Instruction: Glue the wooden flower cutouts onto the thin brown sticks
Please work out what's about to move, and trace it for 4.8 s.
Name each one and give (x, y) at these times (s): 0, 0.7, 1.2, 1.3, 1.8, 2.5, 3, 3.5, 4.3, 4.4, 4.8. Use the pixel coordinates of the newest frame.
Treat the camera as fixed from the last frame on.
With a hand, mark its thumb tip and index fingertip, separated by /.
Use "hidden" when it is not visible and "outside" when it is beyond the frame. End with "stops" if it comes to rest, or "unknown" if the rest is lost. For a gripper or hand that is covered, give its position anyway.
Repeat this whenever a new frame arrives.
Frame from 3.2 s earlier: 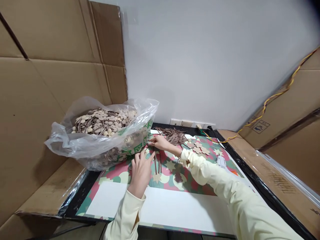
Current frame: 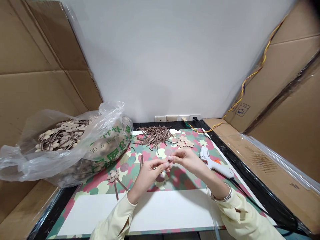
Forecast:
bent thin brown sticks: (166, 165) (165, 168) (166, 171) (166, 171) (165, 175) (165, 180) (164, 180) (164, 180) (164, 180) (164, 179) (157, 179)
left hand: (168, 164)/(171, 167) (168, 168)/(169, 166) (169, 173)/(169, 178) (169, 172)/(169, 178) (169, 172)/(169, 173) (169, 169)/(169, 176) (169, 170)/(169, 177) (169, 169)/(169, 174) (170, 168)/(169, 173) (169, 168)/(167, 173) (163, 170)/(162, 175)
right hand: (167, 157)/(168, 164) (169, 162)/(172, 169) (167, 166)/(168, 166) (168, 164)/(168, 164) (167, 163)/(168, 171) (170, 165)/(169, 170) (166, 162)/(169, 168) (168, 161)/(172, 166) (167, 158)/(171, 164) (169, 154)/(169, 161) (167, 168)/(163, 167)

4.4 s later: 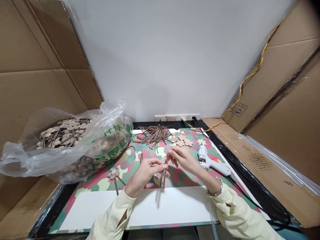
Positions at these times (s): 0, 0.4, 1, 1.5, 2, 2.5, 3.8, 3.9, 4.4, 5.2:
white hot glue gun: (210, 163) (210, 163) (210, 163) (210, 163) (210, 163) (210, 163) (210, 163) (210, 163) (208, 157) (228, 159)
bent thin brown sticks: (163, 175) (157, 176) (163, 171) (160, 178) (162, 177) (158, 181) (138, 158) stops
wooden flower cutout: hidden hidden hidden hidden hidden hidden (172, 140) (172, 140) (183, 138) (175, 138)
left hand: (168, 165)/(167, 170) (162, 167)/(162, 172) (165, 164)/(167, 173) (168, 167)/(166, 175) (168, 169)/(169, 175) (163, 168)/(164, 177) (167, 149)/(170, 152) (171, 147)/(173, 149) (183, 139)/(180, 137) (174, 138)/(172, 143)
right hand: (169, 152)/(169, 159) (166, 165)/(163, 163) (166, 162)/(168, 165) (166, 160)/(166, 163) (166, 162)/(166, 166) (163, 163)/(164, 167) unknown

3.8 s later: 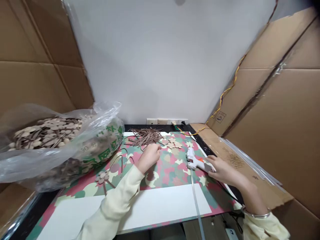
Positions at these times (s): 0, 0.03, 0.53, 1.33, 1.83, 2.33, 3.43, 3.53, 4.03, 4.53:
white hot glue gun: (197, 163) (197, 163) (197, 158) (215, 157) (189, 168) (186, 170) stops
wooden flower cutout: (164, 142) (164, 142) (174, 141) (167, 140) (158, 157) (161, 158) stops
left hand: (159, 151)/(162, 154) (163, 149)/(165, 151) (174, 142)/(171, 140) (167, 140)/(165, 145) (158, 154)/(159, 158) stops

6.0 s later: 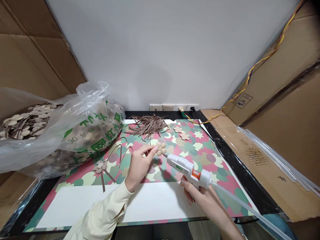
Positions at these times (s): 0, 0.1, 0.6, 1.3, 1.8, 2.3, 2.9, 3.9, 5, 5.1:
white hot glue gun: (190, 171) (189, 171) (193, 169) (190, 170) (190, 172) (199, 170) (212, 154) stops
bent thin brown sticks: (127, 151) (127, 151) (127, 151) (127, 151) (127, 151) (127, 151) (127, 151) (126, 155) (136, 162) (137, 162)
wooden flower cutout: (161, 149) (161, 149) (160, 149) (159, 151) (159, 150) (149, 141) (121, 142) (104, 148) (119, 151) (120, 151)
left hand: (158, 148)/(160, 149) (158, 148)/(159, 148) (158, 148)/(159, 150) (157, 149)/(159, 151) (158, 149)/(159, 149) (145, 140)/(146, 140) (116, 143)/(120, 140) (97, 149)/(104, 147) (114, 151)/(120, 149) (115, 150)/(120, 149)
right hand: (183, 179)/(182, 191) (183, 179)/(182, 192) (185, 178)/(184, 190) (183, 178)/(183, 191) (184, 179)/(185, 192) (196, 175)/(203, 183) (217, 162)/(217, 157) (125, 150)/(127, 149) (142, 152)/(143, 155) (144, 151)/(143, 155)

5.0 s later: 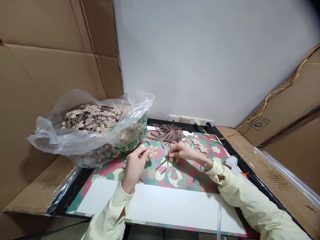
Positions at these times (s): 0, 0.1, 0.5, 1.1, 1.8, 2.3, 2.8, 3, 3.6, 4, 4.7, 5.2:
bent thin brown sticks: (164, 164) (164, 164) (170, 165) (185, 167) (184, 167) (185, 166) (190, 170) (191, 171) (191, 173) (192, 174) (193, 174) (194, 172)
wooden flower cutout: (152, 151) (153, 151) (153, 151) (181, 153) (180, 152) (180, 152) (183, 158) (184, 160) (186, 161) stops
left hand: (150, 150)/(151, 149) (150, 150)/(151, 150) (151, 150)/(152, 149) (180, 150)/(181, 150) (180, 153)/(184, 155) (181, 152)/(183, 154) (183, 154)/(183, 153) (186, 157)/(183, 158) (189, 160)/(187, 165) stops
right hand: (169, 156)/(168, 160) (171, 155)/(169, 159) (179, 156)/(177, 159) (199, 153)/(192, 160) (189, 152)/(186, 157) (187, 146)/(188, 149) (187, 160)/(182, 158) (186, 162)/(181, 162) (189, 164)/(186, 159) (190, 165)/(188, 155) (194, 168)/(192, 158) (192, 166)/(193, 157)

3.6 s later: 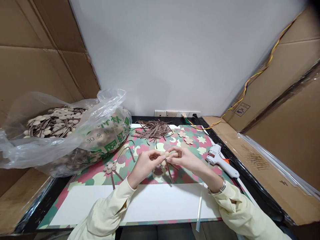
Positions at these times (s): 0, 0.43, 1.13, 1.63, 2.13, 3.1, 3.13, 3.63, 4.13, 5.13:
bent thin brown sticks: (169, 169) (169, 170) (170, 170) (171, 168) (171, 165) (169, 158) (169, 158) (169, 152) (169, 159) (161, 162)
wooden flower cutout: (165, 157) (165, 158) (166, 158) (166, 158) (166, 158) (164, 156) (164, 156) (159, 150) (165, 156) (157, 154)
left hand: (167, 156)/(167, 161) (168, 158)/(166, 163) (167, 159)/(165, 164) (166, 157)/(167, 164) (166, 157)/(166, 164) (164, 154)/(164, 160) (164, 154)/(164, 160) (159, 149)/(160, 154) (165, 155)/(166, 160) (158, 147)/(160, 155)
right hand: (167, 160)/(166, 154) (168, 161)/(168, 151) (171, 164)/(171, 154) (170, 161)/(173, 152) (168, 163)/(171, 151) (170, 161)/(175, 151) (170, 161)/(175, 151) (182, 154)/(180, 144) (169, 157)/(169, 140) (172, 152)/(174, 135)

